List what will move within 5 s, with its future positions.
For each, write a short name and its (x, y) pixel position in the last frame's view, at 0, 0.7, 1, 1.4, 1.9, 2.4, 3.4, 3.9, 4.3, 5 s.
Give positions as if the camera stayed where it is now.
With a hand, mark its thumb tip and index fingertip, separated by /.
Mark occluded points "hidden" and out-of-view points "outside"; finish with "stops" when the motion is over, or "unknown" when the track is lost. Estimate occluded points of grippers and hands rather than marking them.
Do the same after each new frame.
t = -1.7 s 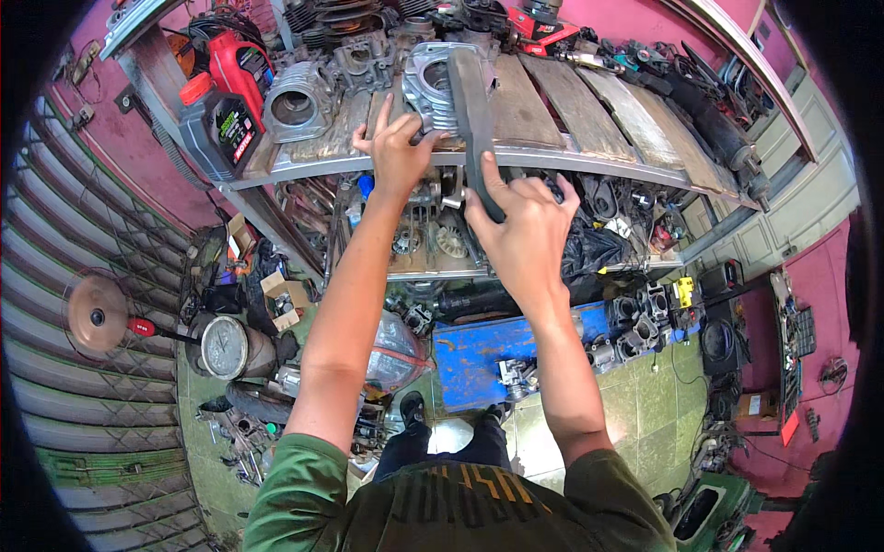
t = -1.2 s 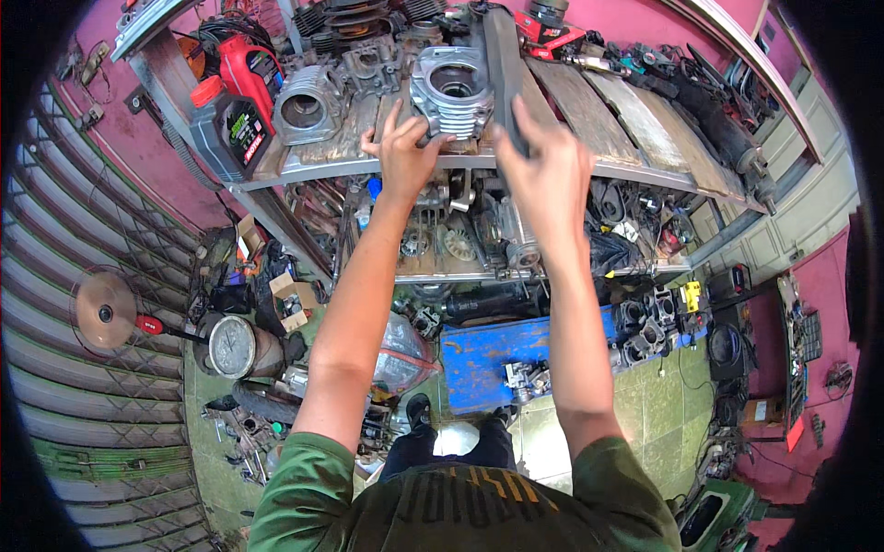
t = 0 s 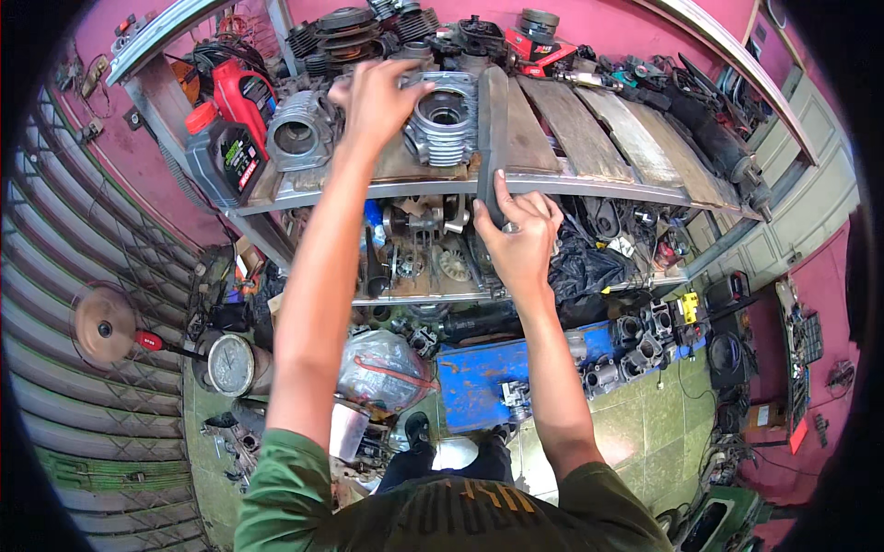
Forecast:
silver finned engine cylinder head: (443, 117) (450, 102) (470, 123) (453, 120) (449, 124) (443, 123) (439, 117) stops
long dark-handled wire brush: (492, 145) (503, 140) (532, 133) (501, 129) (497, 136) (487, 142) (475, 129) (474, 133) (471, 140) (442, 184)
left hand: (428, 80)/(417, 62) (450, 68)/(452, 64) (461, 103)/(471, 96) (446, 136)/(410, 115) (441, 143)/(413, 119) (440, 149)/(409, 126) (438, 139)/(412, 97) (439, 145)/(403, 103) (420, 149)/(400, 106) (405, 156)/(383, 113)
right hand: (478, 210)/(496, 176) (493, 198)/(511, 168) (516, 183)/(535, 152) (493, 190)/(509, 156) (490, 196)/(505, 162) (483, 210)/(497, 175) (473, 197)/(485, 162) (476, 201)/(487, 164) (466, 204)/(480, 167) (443, 248)/(451, 214)

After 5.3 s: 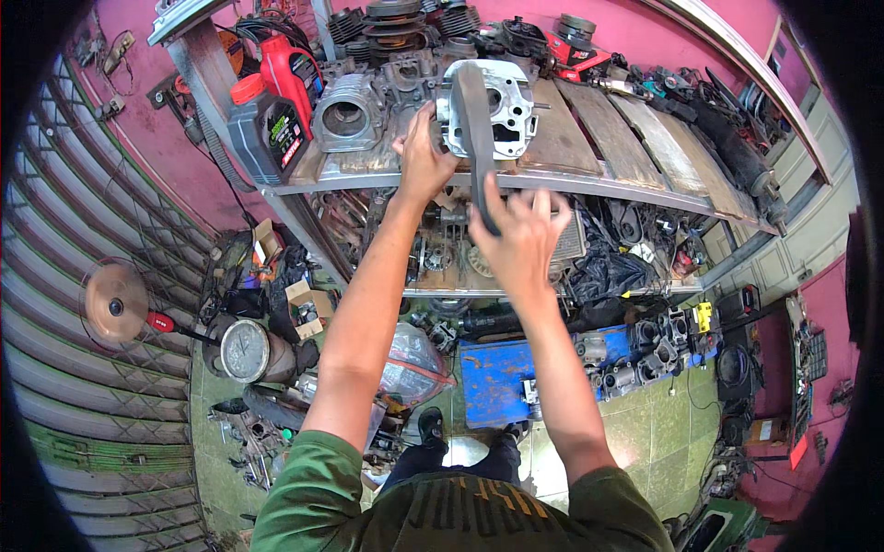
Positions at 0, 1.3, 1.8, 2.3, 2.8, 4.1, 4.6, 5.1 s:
silver finned engine cylinder head: (492, 108) (487, 107) (486, 109) (489, 107) (491, 107) (472, 108) (463, 107) (472, 111)
long dark-handled wire brush: (479, 145) (488, 178) (518, 169) (543, 112) (552, 163) (518, 126) (510, 119) (544, 132)
left hand: (452, 148)/(432, 104) (450, 148)/(437, 100) (454, 147)/(439, 101) (463, 146)/(445, 101) (463, 146)/(443, 99) (476, 132)/(431, 93) (466, 73)/(455, 58) (475, 89)/(462, 75)
right hand: (478, 213)/(487, 177) (492, 239)/(502, 204) (508, 233)/(523, 200) (526, 185)/(546, 151) (531, 221)/(548, 193) (502, 182)/(518, 153) (502, 183)/(516, 152) (533, 192)/(550, 163)

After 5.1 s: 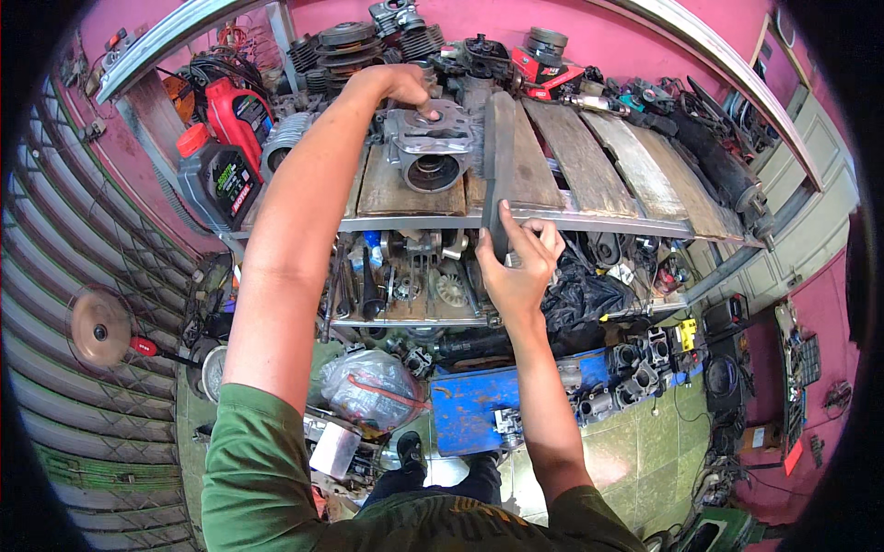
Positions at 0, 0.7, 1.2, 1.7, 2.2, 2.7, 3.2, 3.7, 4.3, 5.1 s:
silver finned engine cylinder head: (432, 142) (447, 133) (446, 128) (438, 129) (438, 128) (456, 133) (462, 153) (459, 158) (459, 154) (449, 152)
long dark-handled wire brush: (499, 168) (514, 190) (527, 189) (493, 161) (465, 166) (426, 160) (430, 214) (425, 243) (428, 229) (460, 235)
left hand: (434, 120)/(423, 104) (439, 122)/(442, 84) (438, 118)/(428, 85) (436, 131)/(420, 96) (444, 155)/(404, 110) (441, 171)/(403, 126) (425, 185)/(407, 142) (422, 190)/(409, 153) (419, 187)/(409, 144) (431, 190)/(408, 156)
right hand: (487, 235)/(504, 203) (495, 254)/(516, 220) (506, 251)/(527, 218) (479, 226)/(499, 190) (463, 215)/(476, 184) (435, 218)/(445, 178) (437, 272)/(446, 234) (430, 299)/(440, 260) (434, 290)/(444, 252) (453, 296)/(470, 262)

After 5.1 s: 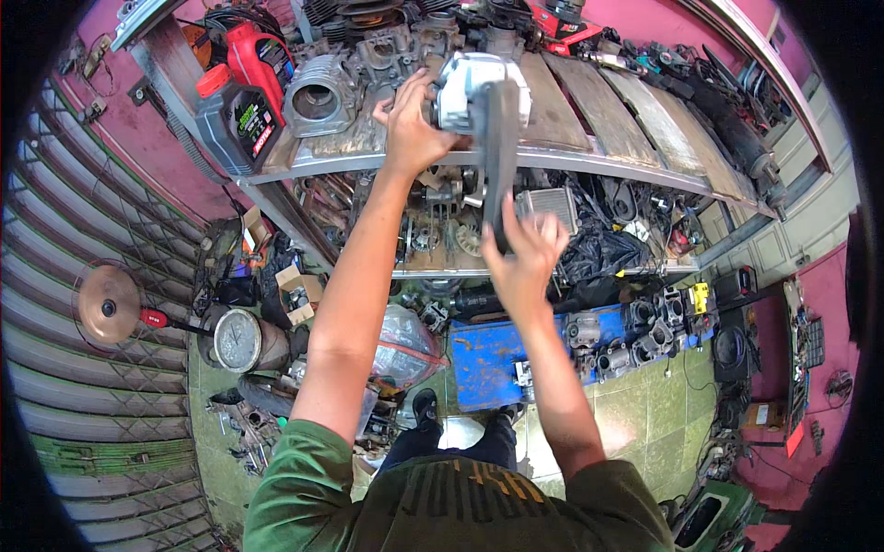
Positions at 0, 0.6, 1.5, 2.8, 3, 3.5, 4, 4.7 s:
silver finned engine cylinder head: (478, 91) (486, 93) (485, 98) (474, 101) (473, 103) (480, 92) (477, 82) (474, 59)
long dark-handled wire brush: (500, 163) (539, 124) (605, 117) (636, 132) stops
left hand: (458, 129)/(436, 94) (467, 125)/(443, 98) (464, 130)/(439, 104) (452, 137)/(437, 74) (445, 152)/(439, 75) (460, 123)/(471, 58) (454, 108)/(470, 52) (454, 83)/(466, 33)
right hand: (486, 231)/(504, 196) (514, 196)/(538, 163) (595, 166)/(609, 142) (497, 152)/(502, 69) (488, 144)/(498, 71) (500, 125)/(500, 63) (495, 119)/(490, 51) (489, 90)/(487, 33)

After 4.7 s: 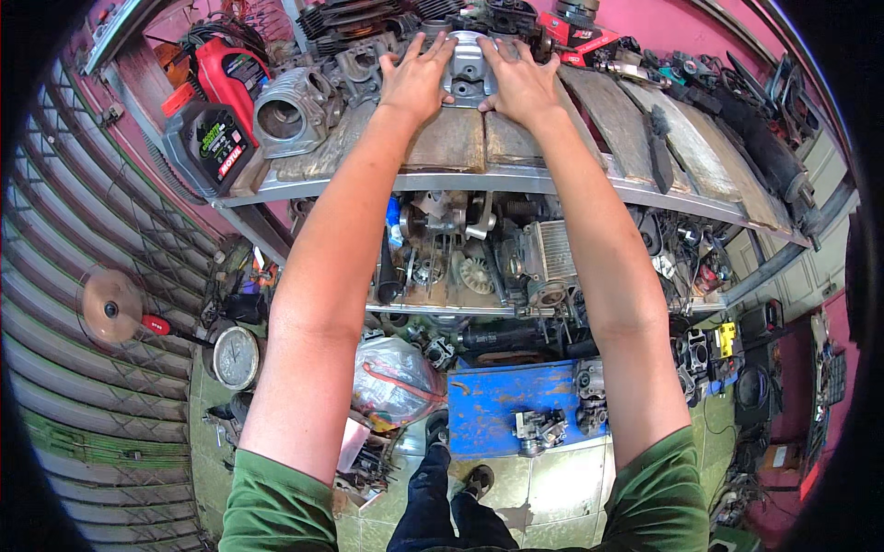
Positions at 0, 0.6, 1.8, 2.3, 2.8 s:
left hand: (446, 97)/(456, 39) (443, 93)/(452, 37) (442, 91)/(442, 42) stops
right hand: (486, 104)/(479, 38) (482, 100)/(477, 36) (480, 102)/(475, 36) (474, 96)/(474, 35) (473, 91)/(470, 37)

